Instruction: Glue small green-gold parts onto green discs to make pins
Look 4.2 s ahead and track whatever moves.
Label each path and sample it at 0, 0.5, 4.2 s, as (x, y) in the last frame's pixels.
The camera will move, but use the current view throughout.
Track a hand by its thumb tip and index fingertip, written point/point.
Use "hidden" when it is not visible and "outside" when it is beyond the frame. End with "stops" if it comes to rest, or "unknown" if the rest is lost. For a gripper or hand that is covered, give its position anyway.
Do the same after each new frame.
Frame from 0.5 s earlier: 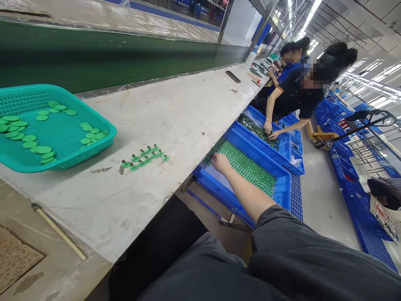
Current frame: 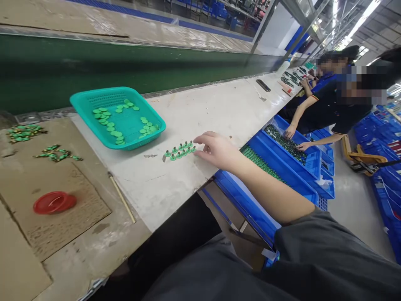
small bunch of green disc pins: (191, 149) (192, 146) (231, 171)
right hand: (198, 152)/(193, 147) (193, 149)/(191, 148) (230, 175)/(232, 171)

